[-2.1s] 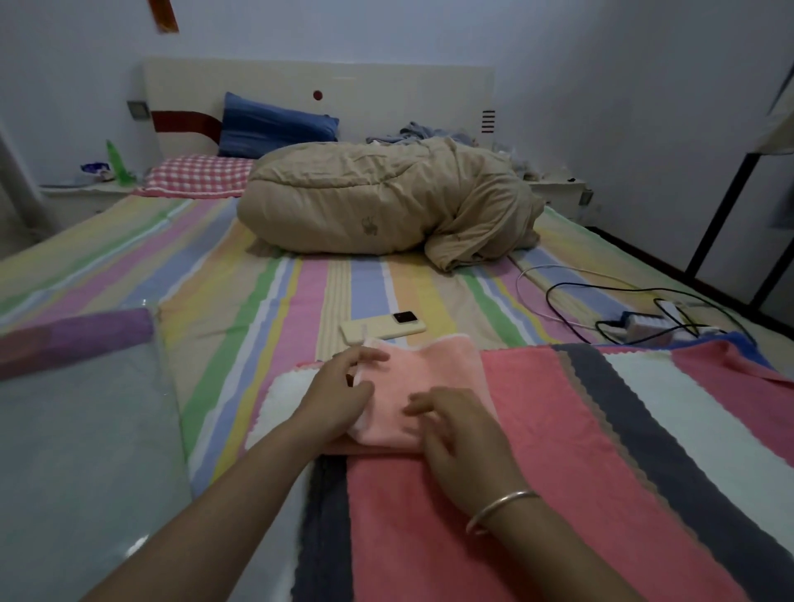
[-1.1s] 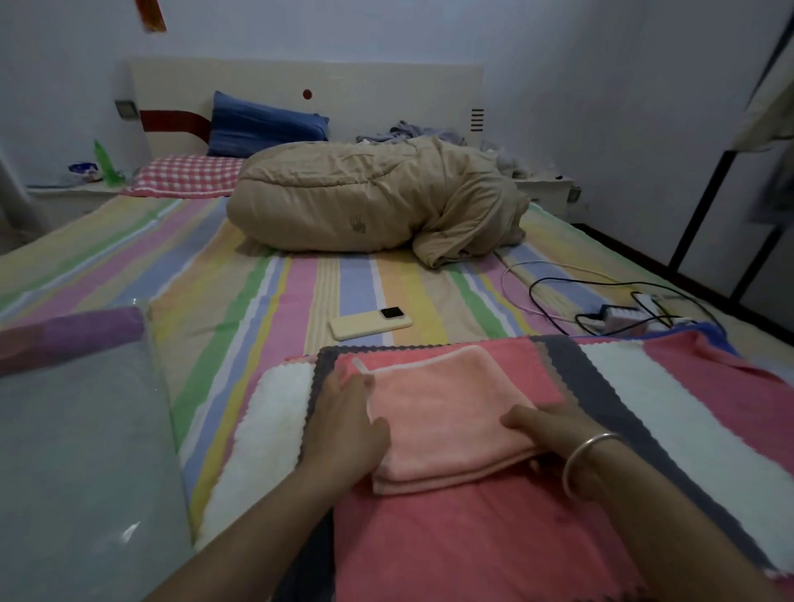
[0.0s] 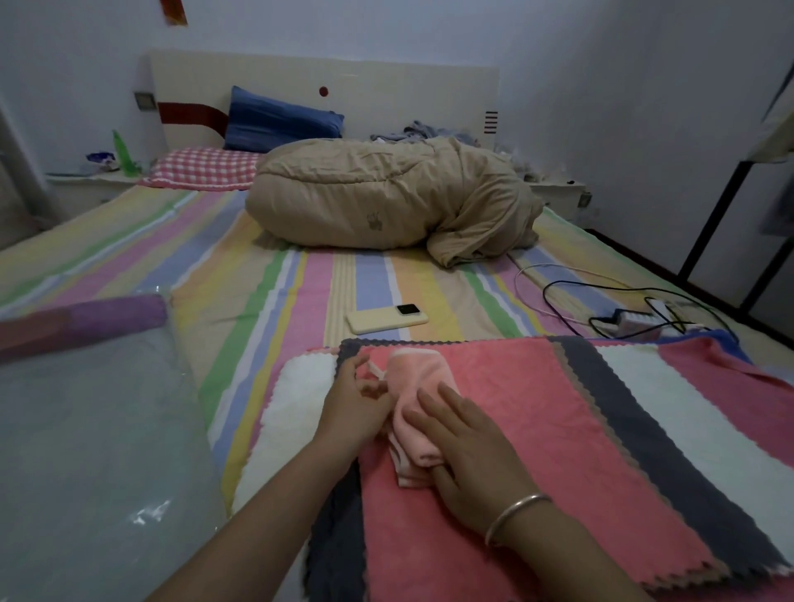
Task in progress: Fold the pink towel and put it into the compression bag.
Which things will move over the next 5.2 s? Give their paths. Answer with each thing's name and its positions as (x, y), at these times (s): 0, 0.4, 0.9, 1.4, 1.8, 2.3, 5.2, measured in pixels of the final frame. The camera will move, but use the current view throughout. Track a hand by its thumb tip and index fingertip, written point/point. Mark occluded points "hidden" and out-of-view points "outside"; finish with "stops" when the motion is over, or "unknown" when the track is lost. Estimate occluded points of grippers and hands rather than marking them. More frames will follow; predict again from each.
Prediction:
light pink towel: (417, 403) (421, 410) (423, 422) (276, 529) (270, 597) outside hidden
clear plastic compression bag: (87, 441) (87, 441) (87, 441) (87, 441) outside outside (46, 406)
left hand: (396, 387)/(373, 353) (407, 396)/(424, 368) (392, 431)/(362, 349) outside outside (109, 556)/(127, 538) outside
right hand: (431, 463)/(407, 421) (423, 462)/(399, 406) (408, 405)/(433, 411) (263, 536)/(241, 542) outside outside unknown

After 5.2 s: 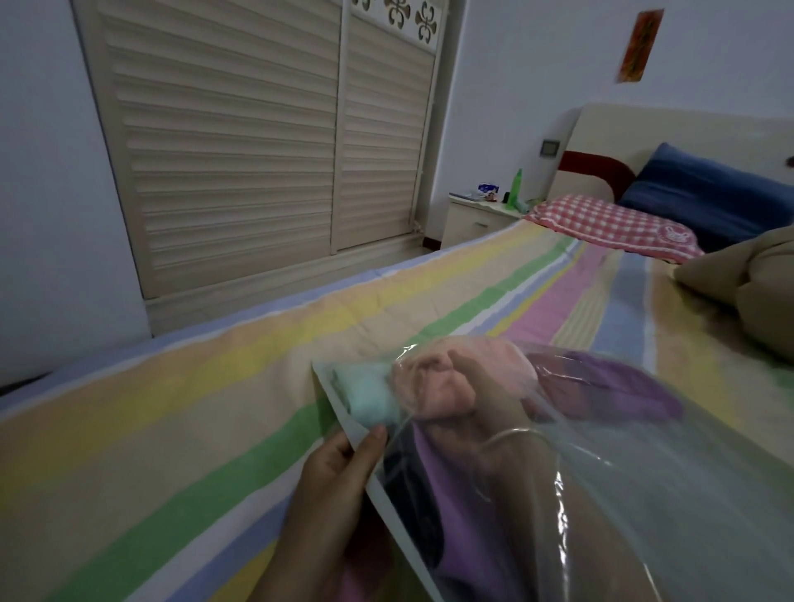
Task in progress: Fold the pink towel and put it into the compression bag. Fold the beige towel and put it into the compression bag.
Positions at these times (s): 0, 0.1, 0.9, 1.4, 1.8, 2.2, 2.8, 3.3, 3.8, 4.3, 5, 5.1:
light pink towel: hidden hidden hidden (429, 376) (445, 360) (460, 344) stops
clear plastic compression bag: (608, 496) (604, 494) (605, 492) (591, 491) (590, 489) (611, 538) outside stops
left hand: (386, 425)/(399, 418) (390, 423)/(401, 416) (379, 426)/(394, 429) (377, 427)/(394, 427) (358, 400)/(385, 409) (358, 452)/(385, 432) unknown

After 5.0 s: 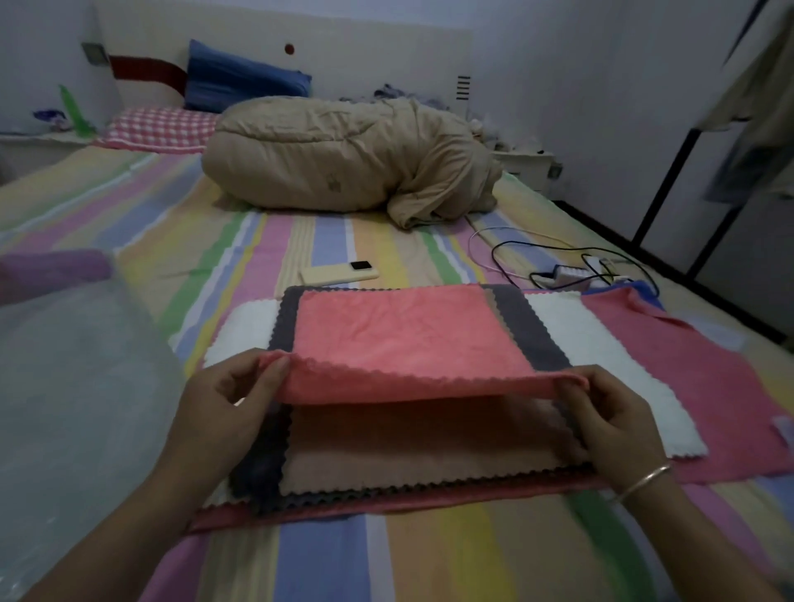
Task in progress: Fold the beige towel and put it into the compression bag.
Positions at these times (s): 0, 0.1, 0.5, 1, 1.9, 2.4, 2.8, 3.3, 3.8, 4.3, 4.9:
coral pink towel: (409, 350) (408, 351) (400, 407) (398, 390) (382, 376) (341, 376) (342, 375) (381, 379) (358, 364) (360, 354) (69, 490)
clear plastic compression bag: (68, 397) (68, 397) (68, 397) (68, 397) (68, 397) (68, 397) (68, 397) (68, 397) (68, 397) outside outside
left hand: (295, 355)/(306, 360) (276, 354)/(291, 356) (283, 364)/(263, 398) (300, 316)/(294, 338) (412, 362)/(429, 347) (313, 340)/(312, 349) (303, 366)/(287, 347) (344, 391)/(359, 367) (171, 481)/(177, 440) outside/(10, 572) outside
right hand: (563, 379)/(554, 382) (555, 370)/(553, 382) (523, 372)/(524, 390) (487, 321)/(494, 336) (452, 334)/(456, 335) (350, 371)/(345, 349) (366, 361)/(395, 339) (402, 368)/(380, 351) (325, 414)/(357, 378) (362, 393)/(367, 363) (105, 497)/(37, 518)

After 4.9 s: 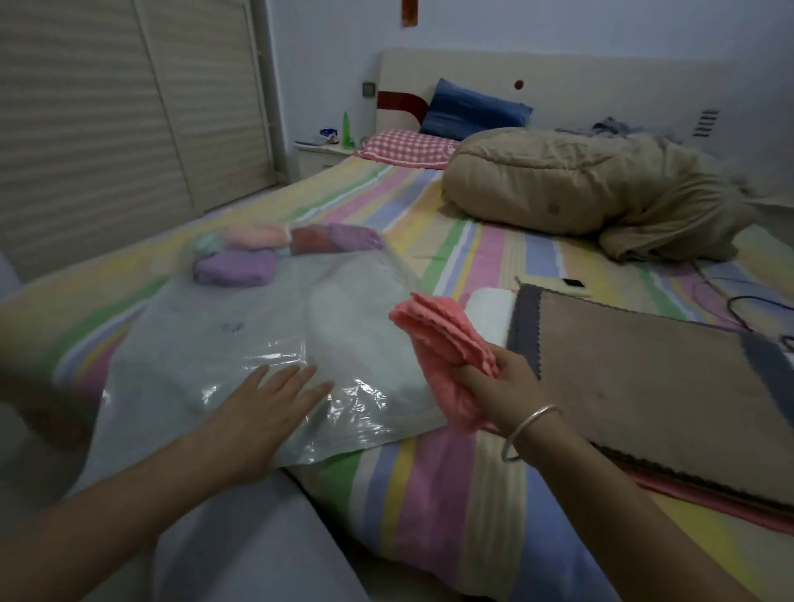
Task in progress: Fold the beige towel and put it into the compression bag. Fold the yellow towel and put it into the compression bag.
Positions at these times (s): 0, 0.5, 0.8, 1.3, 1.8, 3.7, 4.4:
coral pink towel: (447, 357) (332, 420) (347, 367) (333, 288) (310, 275) (304, 275) (304, 275)
clear plastic compression bag: (285, 348) (297, 339) (321, 330) (344, 339) (327, 323) (346, 326) (414, 312)
left hand: (249, 487)/(314, 394) (308, 335)/(300, 345) (347, 306)/(335, 334) (233, 272)/(230, 263) (227, 294)/(226, 285) (563, 363)/(564, 343) (603, 430)/(591, 401)
right hand: (461, 369)/(447, 362) (367, 446)/(335, 417) (337, 366)/(347, 348) (311, 283)/(321, 266) (275, 268)/(290, 261) (555, 405)/(538, 403) (658, 415)/(650, 421)

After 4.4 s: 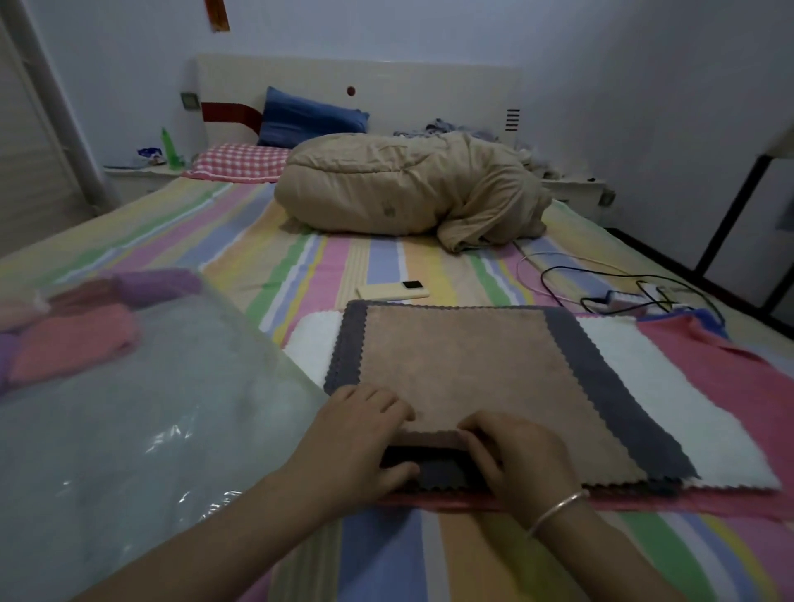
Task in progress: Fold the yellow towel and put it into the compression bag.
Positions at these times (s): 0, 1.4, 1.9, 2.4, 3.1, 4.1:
beige towel: (478, 385) (469, 391) (455, 380) (453, 382) (400, 369) (411, 372)
left hand: (412, 467)/(404, 432) (360, 358)/(352, 378) (358, 333)/(346, 351) (379, 343)/(360, 348) (372, 327)/(383, 360) (400, 371)/(400, 353)
right hand: (464, 432)/(463, 436) (593, 370)/(583, 371) (532, 324)/(530, 330) (538, 359)/(565, 389) (383, 340)/(396, 329) (451, 373)/(438, 355)

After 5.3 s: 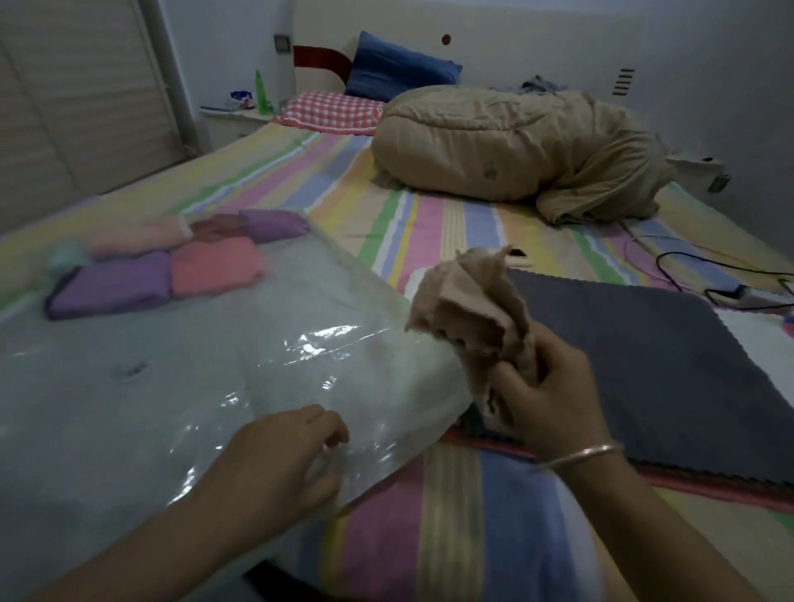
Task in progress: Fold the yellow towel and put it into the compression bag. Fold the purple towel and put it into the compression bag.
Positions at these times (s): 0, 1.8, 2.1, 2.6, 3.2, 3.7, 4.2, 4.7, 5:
beige towel: (478, 325) (284, 240) (276, 243) (300, 249) (294, 249) (296, 255) stops
gray towel with yellow underside: (633, 366) (633, 366) (633, 366) (633, 366) (633, 366) (633, 366) (633, 366) (627, 357) (616, 356)
clear plastic compression bag: (217, 372) (271, 329) (273, 332) (266, 333) (266, 328) (257, 345) stops
left hand: (336, 476)/(344, 450) (208, 315)/(193, 317) (210, 313)/(194, 312) (211, 306)/(199, 303) (215, 308)/(207, 304) (463, 295)/(469, 270) (474, 378)/(495, 360) (535, 425)/(535, 401) (515, 394)/(512, 394)
right hand: (497, 358)/(499, 357) (274, 239)/(292, 229) (281, 242)/(284, 231) (259, 246)/(266, 239) (281, 253)/(294, 237) (543, 492)/(457, 535) (612, 459)/(613, 444) (628, 409)/(622, 418) (728, 463)/(716, 431)

